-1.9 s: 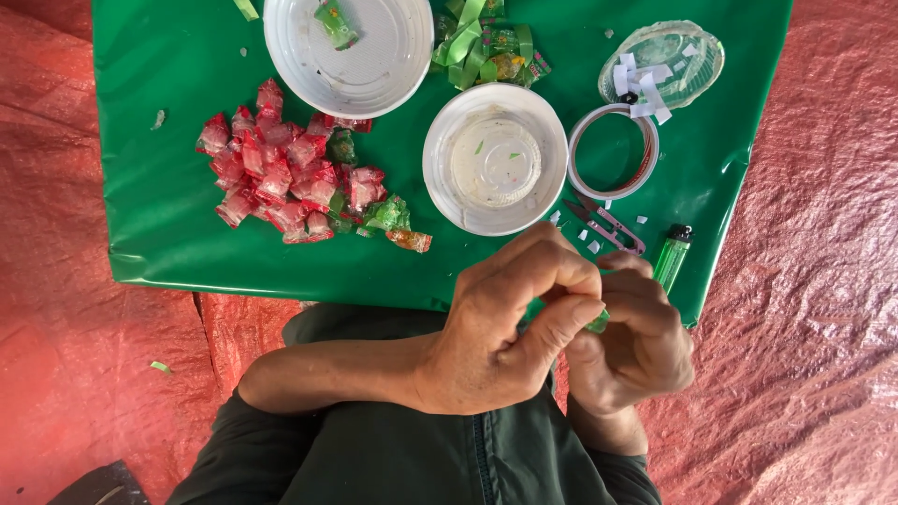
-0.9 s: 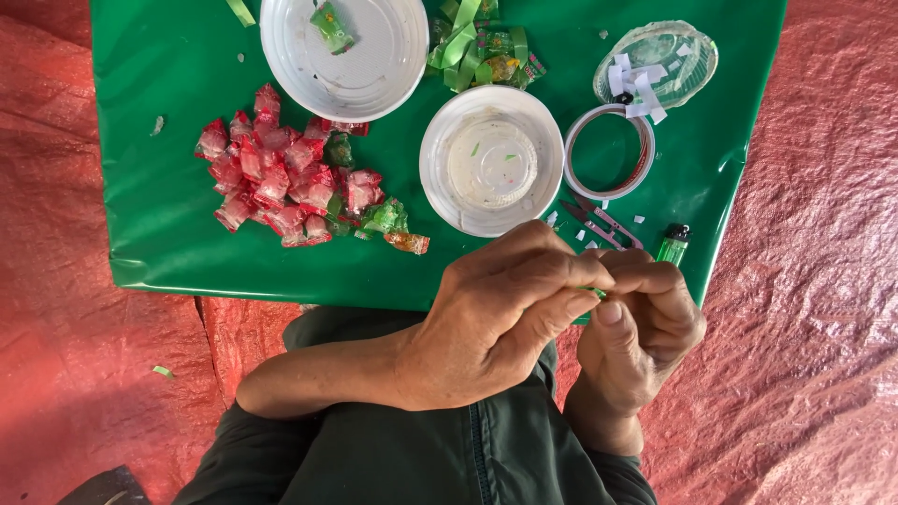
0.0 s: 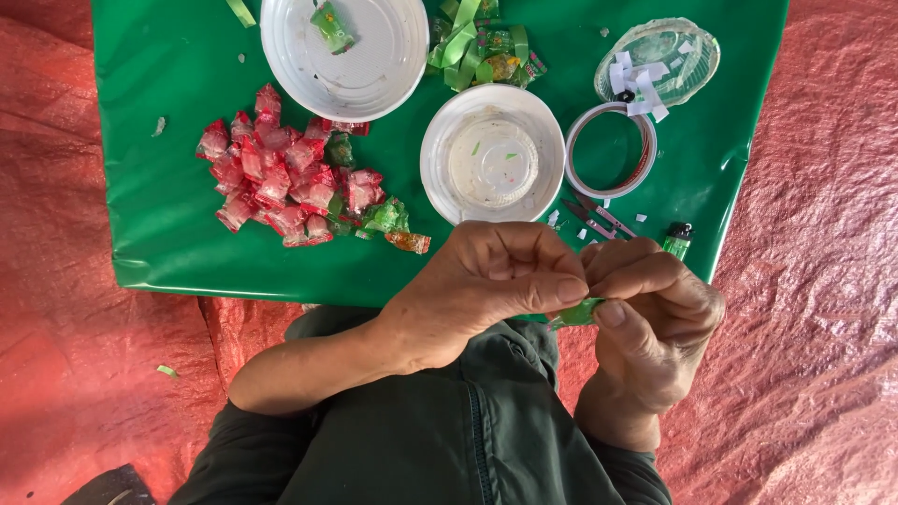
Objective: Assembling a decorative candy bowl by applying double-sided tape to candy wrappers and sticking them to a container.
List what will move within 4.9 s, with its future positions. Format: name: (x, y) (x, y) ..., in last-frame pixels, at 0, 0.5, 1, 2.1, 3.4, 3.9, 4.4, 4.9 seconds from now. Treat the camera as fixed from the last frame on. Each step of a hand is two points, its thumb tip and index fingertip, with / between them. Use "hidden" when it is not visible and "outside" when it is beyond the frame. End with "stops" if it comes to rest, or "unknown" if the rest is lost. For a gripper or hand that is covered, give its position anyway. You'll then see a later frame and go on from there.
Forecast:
green wrapped candy: (579, 311) (592, 306) hidden (592, 297) (579, 278) (570, 284) (548, 291) (544, 286)
left hand: (569, 293)/(571, 290) (577, 324)/(575, 308) (569, 306)/(591, 304) (579, 316)/(581, 287) (555, 252)/(568, 256) (567, 274)/(562, 268) (542, 281)/(528, 283) (531, 275)/(527, 274)
right hand: (604, 314)/(610, 298) (606, 318)/(611, 302) (593, 303)/(607, 295) (604, 309)/(614, 298) (579, 292)/(587, 273) (561, 300)/(582, 281) (527, 313)/(536, 290) (531, 298)/(530, 293)

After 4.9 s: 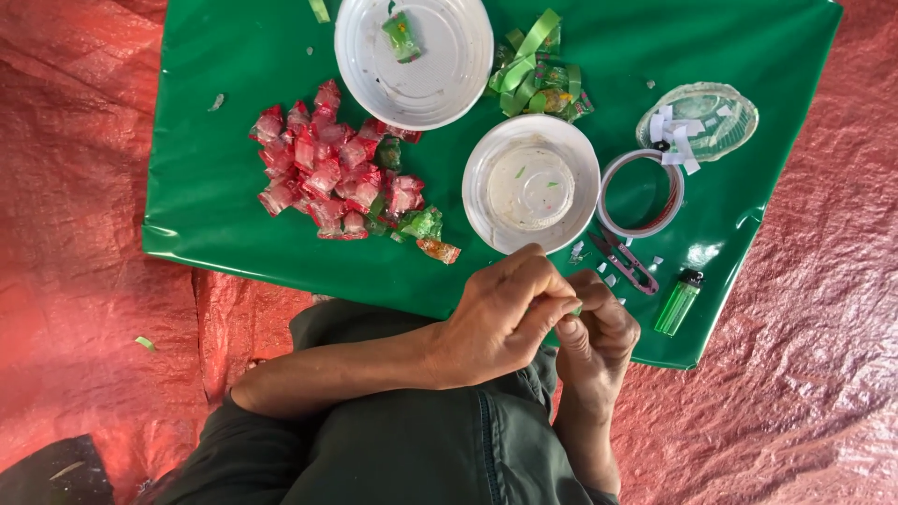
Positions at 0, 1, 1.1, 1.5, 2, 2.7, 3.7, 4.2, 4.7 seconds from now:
green wrapped candy: (575, 310) (412, 174) (407, 166) (407, 170) stops
green wrapped candy: (401, 36) (401, 36) (401, 36) (401, 36) (401, 36) (427, 57) (588, 269) (609, 279) (613, 264)
left hand: (572, 297)/(570, 295) (404, 168)/(406, 168) (402, 159)/(403, 166) (413, 156)/(400, 163) (381, 14)/(401, 7) (410, 62)/(412, 42) (567, 260)/(569, 256) (604, 307)/(596, 266) (608, 291)/(617, 244)
right hand: (561, 319)/(556, 315) (593, 278)/(580, 283) (595, 280)/(582, 285) (600, 280)/(588, 285) (605, 284)/(601, 284) (597, 279)/(596, 278) (599, 292)/(621, 268) (607, 287)/(622, 283) (625, 288)/(620, 280)

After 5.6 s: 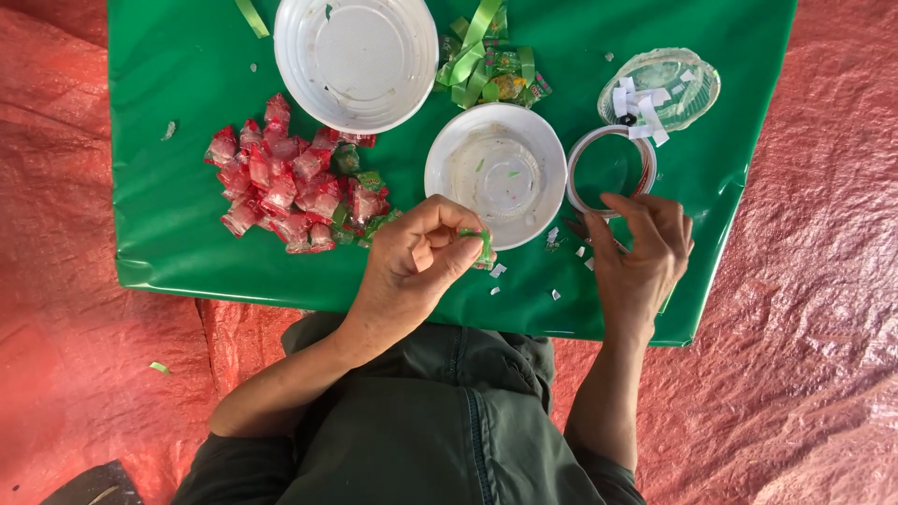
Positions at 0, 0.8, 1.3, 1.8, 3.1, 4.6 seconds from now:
green wrapped candy: (480, 248) (478, 253) (509, 260) (498, 260) (552, 294) hidden
clear plastic container with paper scraps: (659, 91) (666, 84) (690, 56) (699, 61) stops
roll of white double-sided tape: (610, 170) (610, 170) (610, 170) (610, 170) (629, 248) (612, 254)
left hand: (483, 243)/(486, 236) (480, 257)/(477, 247) (509, 266)/(509, 254) (499, 265)/(497, 253) (599, 311)/(616, 258) (602, 318)/(610, 269)
right hand: (594, 208)/(605, 196) (698, 74)/(702, 86) (712, 70)/(719, 73) (658, 173)/(670, 160) (629, 262)/(623, 225) (640, 257)/(628, 233)

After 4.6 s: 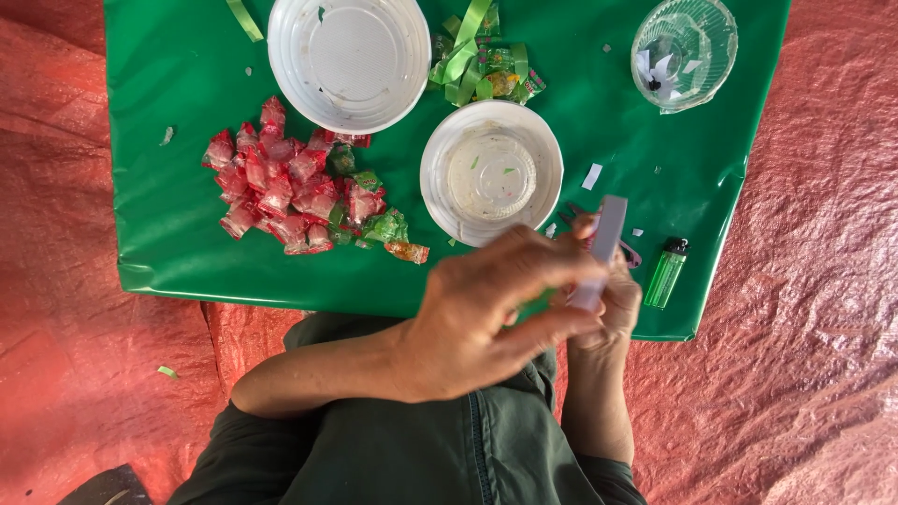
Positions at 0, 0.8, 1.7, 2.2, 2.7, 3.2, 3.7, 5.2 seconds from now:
roll of white double-sided tape: (599, 252) (590, 247) (622, 230) (608, 232) (600, 237) (594, 239) (587, 240) (538, 251)
left hand: (591, 318)/(595, 268) (544, 225)/(550, 210) (539, 225)/(543, 176) (568, 268)/(603, 252) (574, 260)/(593, 255) (578, 269)/(593, 252) (570, 276)/(596, 257) (548, 219)/(547, 219)
right hand: (634, 253)/(621, 229) (584, 322)/(627, 243) (618, 290)/(605, 257) (567, 296)/(580, 269) (563, 291)/(571, 272) (576, 299)/(577, 275) (584, 302)/(587, 270) (553, 260)/(540, 241)

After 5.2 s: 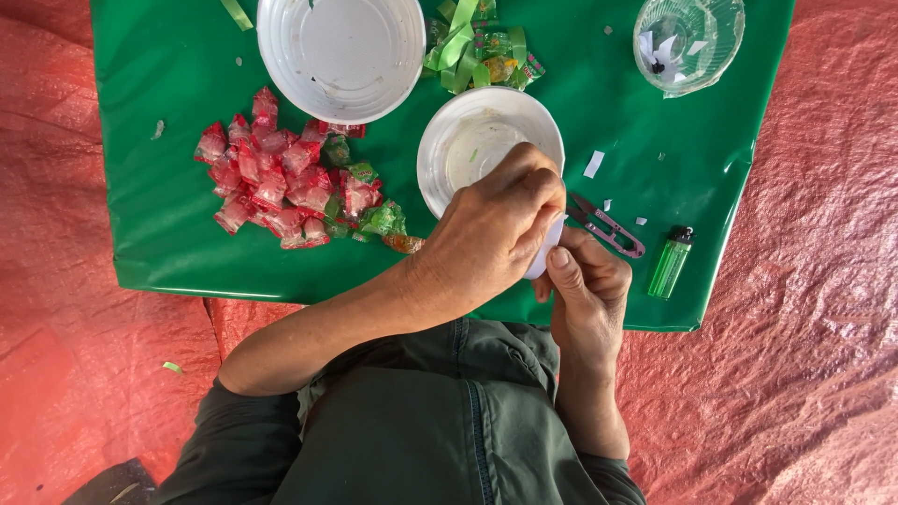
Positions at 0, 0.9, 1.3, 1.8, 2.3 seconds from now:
roll of white double-sided tape: (540, 243) (540, 213) (540, 212) (542, 214) (545, 219)
pink thread snips: (608, 226) (604, 225) (635, 228) (593, 223) (595, 225)
left hand: (550, 210)/(550, 209) (550, 180)/(556, 186) (554, 176)/(552, 188) (557, 185)/(554, 194) (564, 185)/(564, 197)
right hand: (556, 252)/(542, 232) (593, 233)/(610, 216) (634, 241)/(620, 211) (574, 218)/(589, 194) (577, 212)/(583, 206)

